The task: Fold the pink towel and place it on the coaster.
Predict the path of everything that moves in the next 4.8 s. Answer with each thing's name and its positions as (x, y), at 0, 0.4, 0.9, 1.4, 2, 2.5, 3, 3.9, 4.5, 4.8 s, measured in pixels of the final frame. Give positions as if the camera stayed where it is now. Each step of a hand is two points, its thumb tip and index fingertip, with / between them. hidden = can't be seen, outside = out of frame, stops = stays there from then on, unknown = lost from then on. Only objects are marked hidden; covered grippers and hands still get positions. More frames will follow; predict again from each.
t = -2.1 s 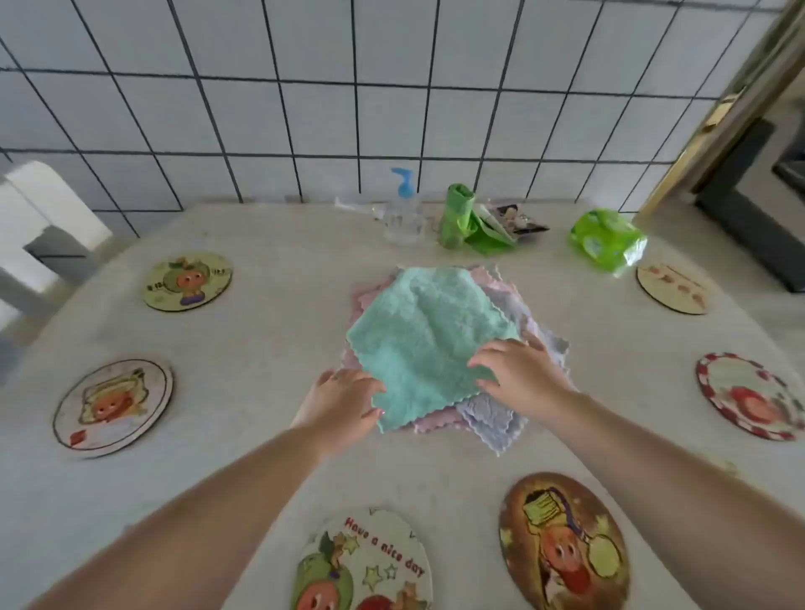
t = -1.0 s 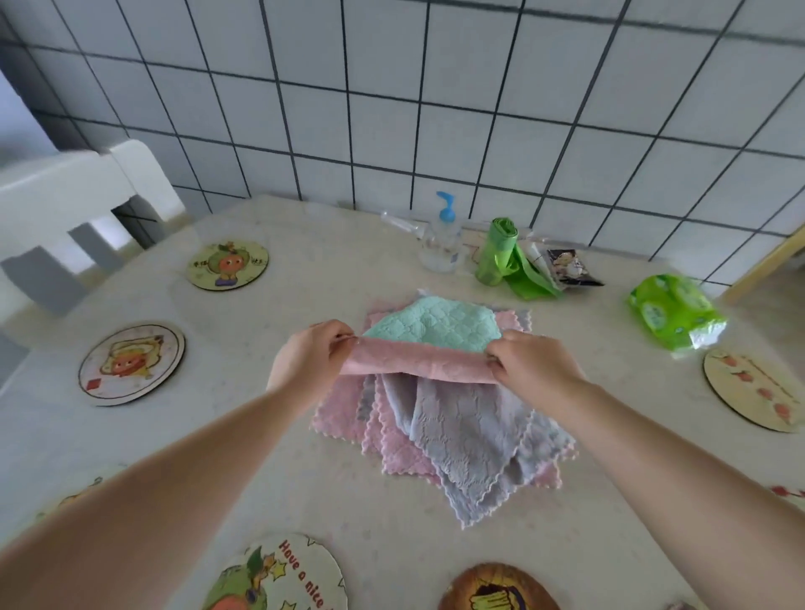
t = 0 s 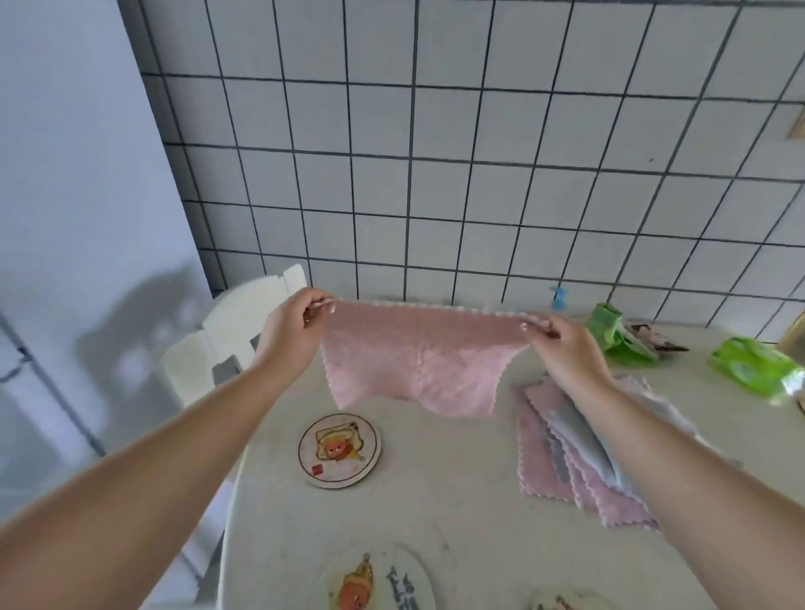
pink and mint green towel: (421, 355) (395, 498) outside (398, 583) (395, 575) (401, 580) (390, 591) (446, 537) (452, 525) (454, 537)
left hand: (331, 303)/(338, 304) (292, 463)/(294, 467) (295, 566)/(296, 581) (309, 520)/(310, 508) (361, 578)/(372, 554) outside/(353, 599) outside (412, 526)/(405, 481) (420, 522)/(412, 487) (416, 556)/(426, 534)
right hand: (525, 323)/(522, 318) (493, 482)/(486, 483) (497, 586)/(499, 584) (488, 532)/(490, 543) (423, 593)/(419, 529) outside/(457, 593) (396, 528)/(397, 521) (471, 511)/(448, 472) (488, 540)/(491, 500) (493, 560)/(476, 530)

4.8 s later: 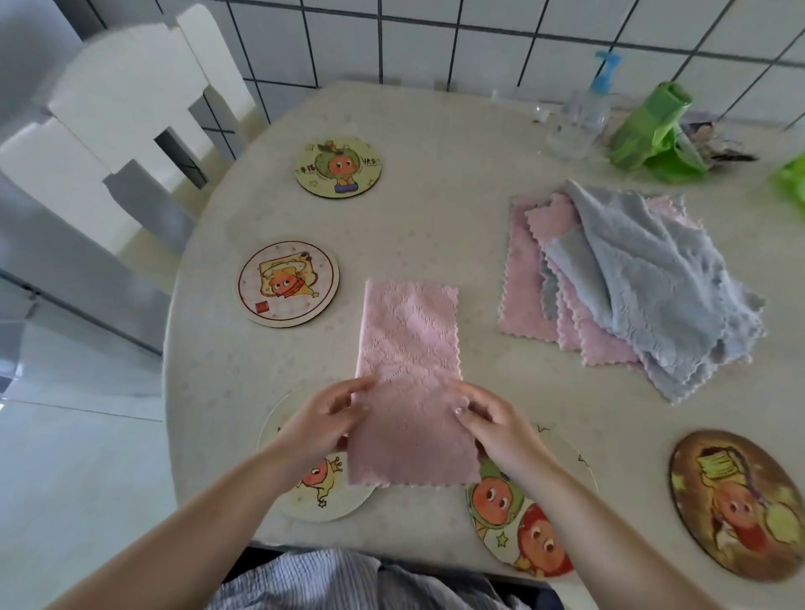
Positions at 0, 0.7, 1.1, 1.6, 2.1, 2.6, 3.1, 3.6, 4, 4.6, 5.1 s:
pink and mint green towel: (411, 384) (402, 399) (409, 345) (412, 338) (410, 337) (407, 334) (411, 336) (407, 336) (390, 295) (337, 153) (339, 158)
left hand: (367, 400)/(381, 379) (338, 448)/(364, 420) (361, 374)/(377, 356) (371, 316)/(367, 307) (377, 333)/(378, 309) (376, 331)/(373, 299) (401, 346)/(397, 310) (360, 336)/(352, 311) (346, 299)/(344, 293) (300, 151)/(308, 131) (316, 156)/(319, 142)
right hand: (452, 406)/(437, 377) (458, 473)/(424, 448) (442, 381)/(436, 385) (452, 326)/(454, 334) (447, 338)/(446, 289) (441, 328)/(441, 292) (419, 347)/(431, 313) (442, 339)/(445, 328) (425, 288)/(426, 292) (366, 162)/(361, 140) (356, 166)/(358, 140)

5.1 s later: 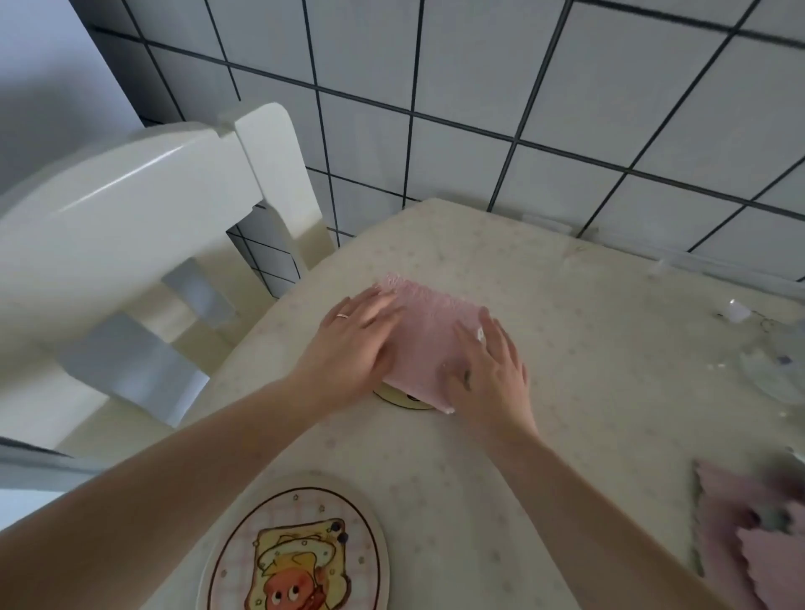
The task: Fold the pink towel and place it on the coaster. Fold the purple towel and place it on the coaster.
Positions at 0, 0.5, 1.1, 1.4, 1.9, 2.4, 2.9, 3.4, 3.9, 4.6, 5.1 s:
purple and grey towel: outside outside outside outside outside outside outside (707, 568) outside outside outside
left hand: (389, 342)/(397, 308) (432, 371)/(440, 353) outside outside outside outside outside unknown
right hand: (447, 363)/(456, 318) (470, 400)/(482, 348) outside outside outside outside unknown

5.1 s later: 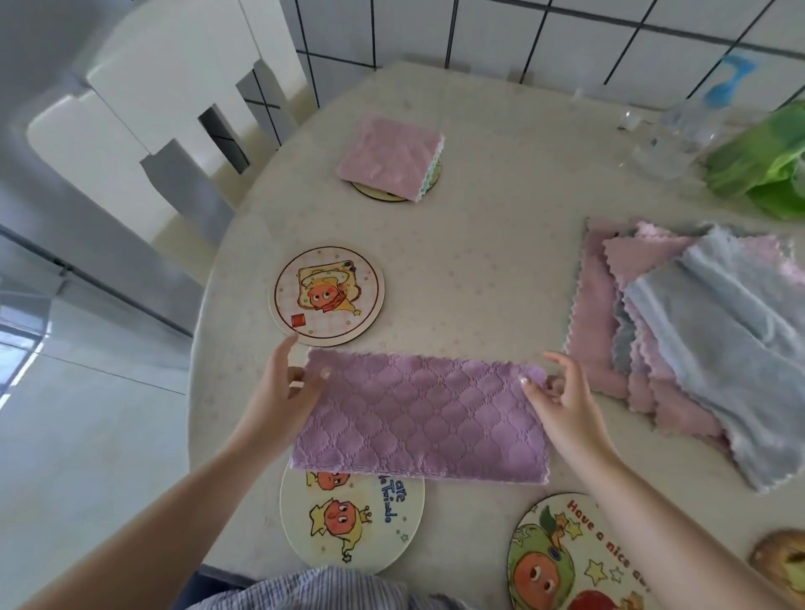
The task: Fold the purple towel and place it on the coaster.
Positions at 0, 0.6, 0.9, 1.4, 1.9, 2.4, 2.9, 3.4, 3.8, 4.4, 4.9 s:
purple and grey towel: (424, 415) (424, 417) (423, 414) (415, 418) (414, 424) (447, 443) (469, 419) (472, 436) (465, 449) (475, 367) (479, 362)
left hand: (326, 366)/(303, 332) (379, 435)/(387, 387) (410, 443)/(404, 390) (409, 495)/(421, 473) (409, 470)/(417, 470) (383, 423)/(400, 418) (430, 415)/(432, 366) (412, 447)/(431, 434) (380, 485)/(422, 473) (433, 343)/(433, 344) (444, 352)/(443, 308)
right hand: (519, 377)/(538, 353) (471, 416)/(477, 371) (441, 441)/(452, 390) (453, 371)/(444, 354) (421, 366)/(421, 358) (487, 413)/(471, 372) (509, 414)/(510, 360) (515, 455)/(508, 422) (521, 507)/(489, 495) (520, 368)/(525, 392) (514, 364)/(527, 360)

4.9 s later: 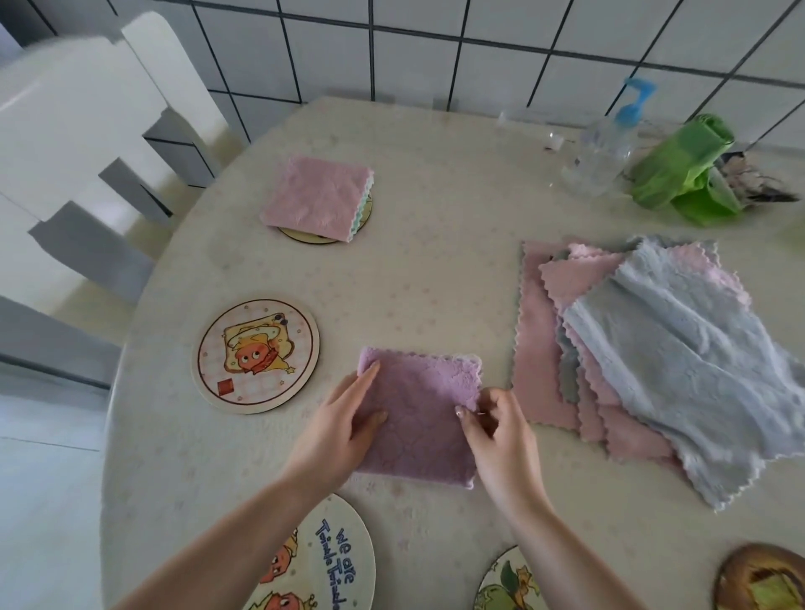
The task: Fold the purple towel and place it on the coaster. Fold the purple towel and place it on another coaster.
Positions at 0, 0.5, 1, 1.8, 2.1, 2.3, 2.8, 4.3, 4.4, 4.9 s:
purple and grey towel: (418, 416) (418, 416) (413, 412) (287, 368) (261, 349) (262, 349) (251, 349) stops
purple and grey towel: (686, 358) (686, 358) (686, 358) (686, 358) (686, 358) (686, 358) (686, 358) (652, 325) (653, 316) (610, 325)
left hand: (383, 407)/(379, 358) (386, 402)/(376, 355) (399, 422)/(385, 370) (226, 372)/(237, 345) (193, 355)/(212, 324) (196, 361)/(213, 326) (261, 366)/(273, 345) (675, 377)/(681, 377) (690, 364)/(697, 364) (797, 312)/(724, 298)
right hand: (458, 409)/(471, 404) (462, 406)/(465, 371) (423, 424)/(440, 374) (325, 378)/(326, 378) (298, 365)/(284, 339) (288, 367)/(290, 330) (302, 375)/(299, 333) (773, 411)/(768, 407) outside/(802, 373) outside

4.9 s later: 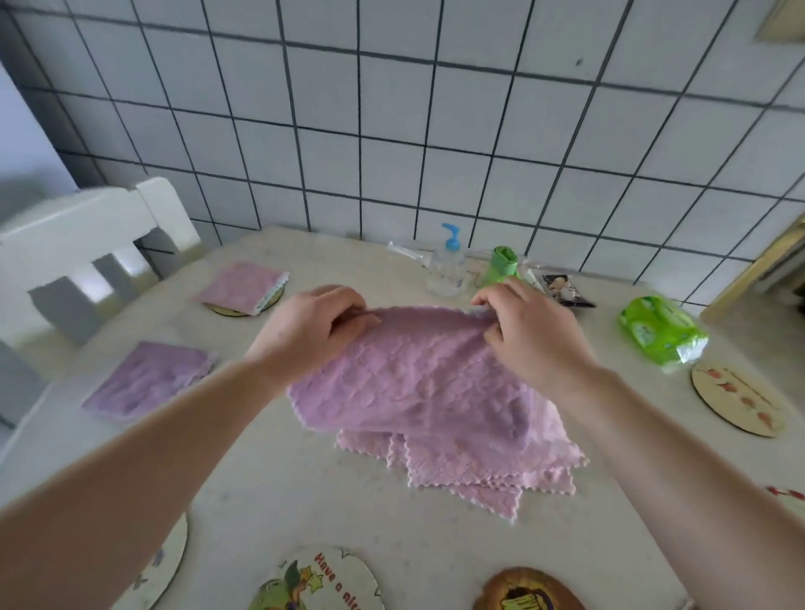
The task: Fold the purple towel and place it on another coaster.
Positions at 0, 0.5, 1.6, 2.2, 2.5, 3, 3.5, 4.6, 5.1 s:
purple and grey towel: (415, 375) (299, 292) (291, 507) (291, 508) (288, 507) (282, 505) (287, 507) (291, 501) (293, 517)
left hand: (377, 316)/(363, 315) (155, 224)/(150, 224) (170, 461)/(179, 442) (181, 443)/(178, 421) (240, 508)/(253, 475) (233, 548)/(246, 535) (229, 535)/(237, 539) (200, 525)/(217, 491) (192, 561)/(216, 537)
right hand: (491, 317)/(476, 291) (379, 231)/(358, 218) (348, 461)/(347, 470) (354, 435)/(363, 427) (259, 519)/(273, 477) (290, 454)/(293, 440) (272, 438)/(275, 436) (291, 529)/(304, 488) (296, 559)/(276, 541)

